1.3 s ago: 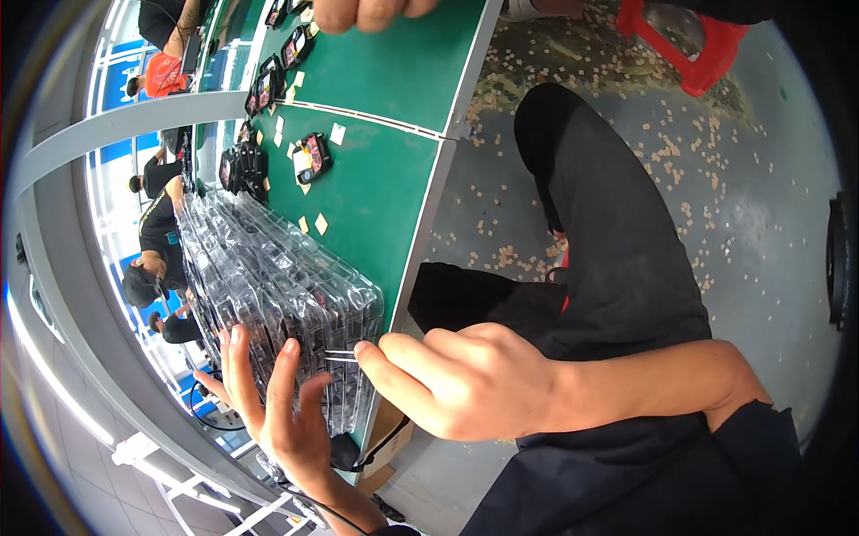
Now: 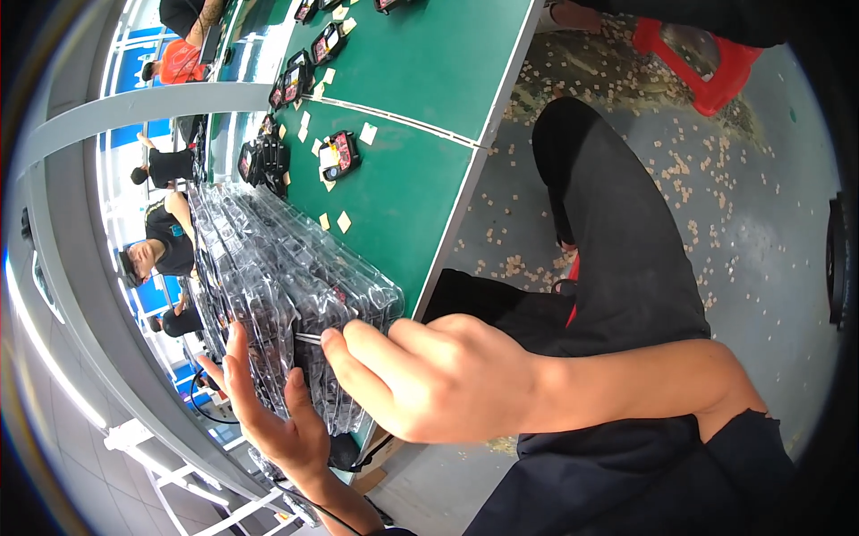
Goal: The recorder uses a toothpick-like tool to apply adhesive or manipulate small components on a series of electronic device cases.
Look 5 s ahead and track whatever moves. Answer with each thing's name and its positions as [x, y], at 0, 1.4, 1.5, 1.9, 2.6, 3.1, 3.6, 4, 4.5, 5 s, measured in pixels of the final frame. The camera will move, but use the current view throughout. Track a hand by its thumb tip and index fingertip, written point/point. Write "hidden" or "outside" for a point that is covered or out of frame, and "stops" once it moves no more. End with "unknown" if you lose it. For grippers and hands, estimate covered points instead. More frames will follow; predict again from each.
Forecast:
metal tweezers: [311, 339] [269, 376] [262, 370] [382, 178] hidden hidden hidden hidden hidden hidden
empty clear plastic tray: hidden hidden hidden hidden hidden hidden hidden hidden [188, 457] [180, 504]
left hand: [290, 370]/[221, 342] [281, 370]/[218, 336] [279, 371]/[228, 336] [453, 446]/[444, 443] [310, 461]/[306, 456] [287, 417]/[288, 415] [290, 421]/[290, 417] stops
right hand: [384, 370]/[351, 339] [366, 367]/[315, 343] [363, 368]/[312, 347] [409, 192]/[381, 173] [213, 305]/[191, 312] [198, 456]/[196, 464] [185, 464]/[176, 455] [185, 454]/[176, 433] [181, 453]/[178, 457] [168, 504]/[168, 511]

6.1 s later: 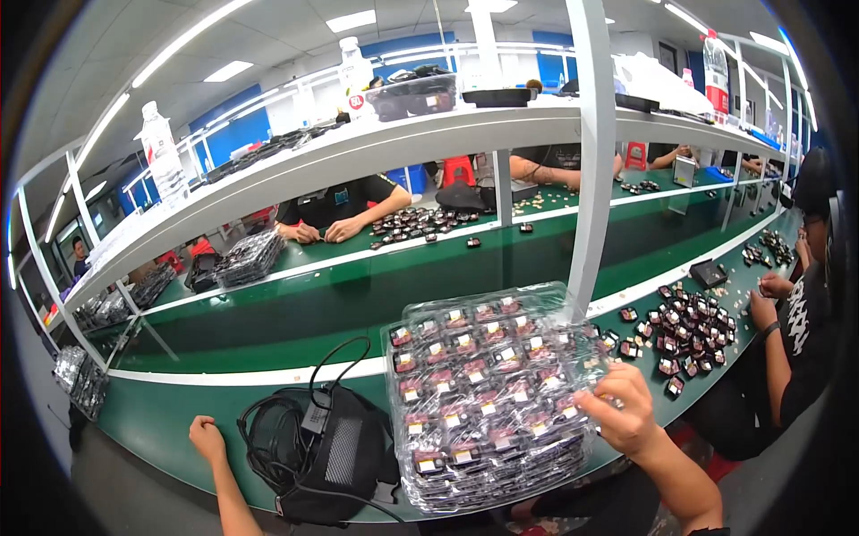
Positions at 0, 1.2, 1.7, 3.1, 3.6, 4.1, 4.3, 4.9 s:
metal tweezers: hidden [620, 421] [620, 421] hidden hidden [593, 499] [591, 501] [578, 504]
empty clear plastic tray: [494, 375] [476, 391] stops
black device case with red circuit board: hidden hidden [614, 388] [601, 499] [593, 499] [577, 490] stops
left hand: [205, 425]/[209, 422] [216, 429]/[220, 429] [213, 432]/[212, 425] [577, 519]/[585, 512] [568, 519]/[570, 500] [558, 516]/[558, 495] stops
right hand: [589, 407]/[579, 398] [494, 496]/[498, 453] [608, 420]/[614, 399] [575, 531]/[592, 502] outside/[584, 500] [578, 526]/[583, 489] [581, 516]/[589, 491] [585, 515]/[589, 505]

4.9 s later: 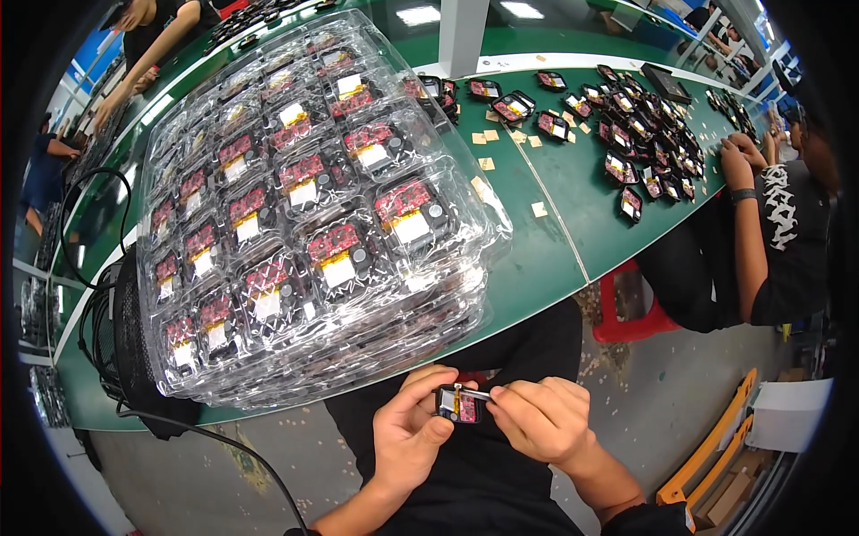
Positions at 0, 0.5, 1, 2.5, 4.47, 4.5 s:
metal tweezers: [478, 395] [474, 394] [471, 394] [638, 208] hidden hidden
black device case with red circuit board: [458, 405] [459, 405] [457, 406] hidden [411, 213] [403, 216]
left hand: [446, 425]/[452, 372] [446, 425]/[451, 371] [443, 425]/[451, 373] outside/[387, 506] [413, 278]/[401, 196] [415, 280]/[401, 197]
right hand: [495, 400]/[499, 392] [485, 401]/[491, 393] [481, 400]/[487, 393] [619, 210]/[638, 199] unknown

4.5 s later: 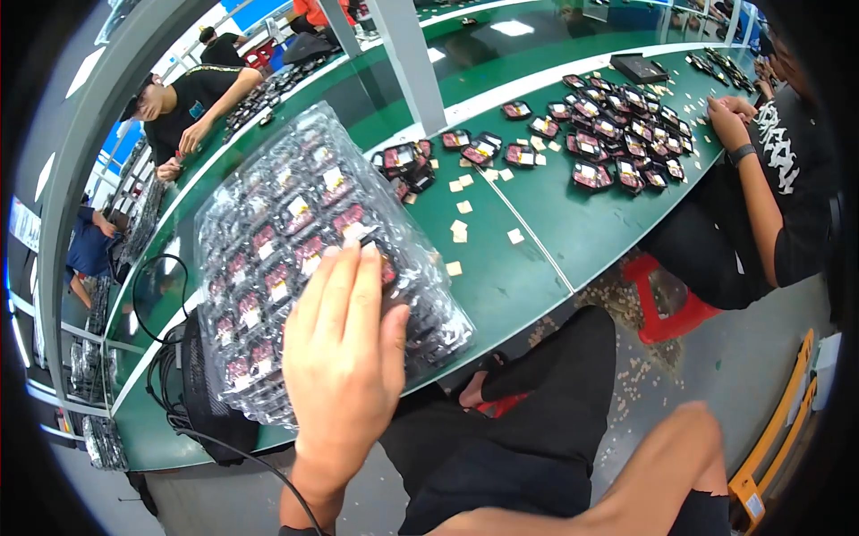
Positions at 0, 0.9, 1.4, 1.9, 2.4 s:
metal tweezers: hidden [533, 463] [535, 399] [502, 406] [501, 409]
black device case with red circuit board: hidden [472, 452] [469, 423] [477, 419] [479, 422]
left hand: [395, 311]/[369, 254] [423, 440]/[488, 427] [454, 453]/[464, 386] [484, 451]/[459, 394] [493, 456]/[463, 404]
right hand: outside [489, 472]/[467, 422] [505, 430]/[518, 383] [525, 416]/[510, 398] [515, 415]/[507, 399]

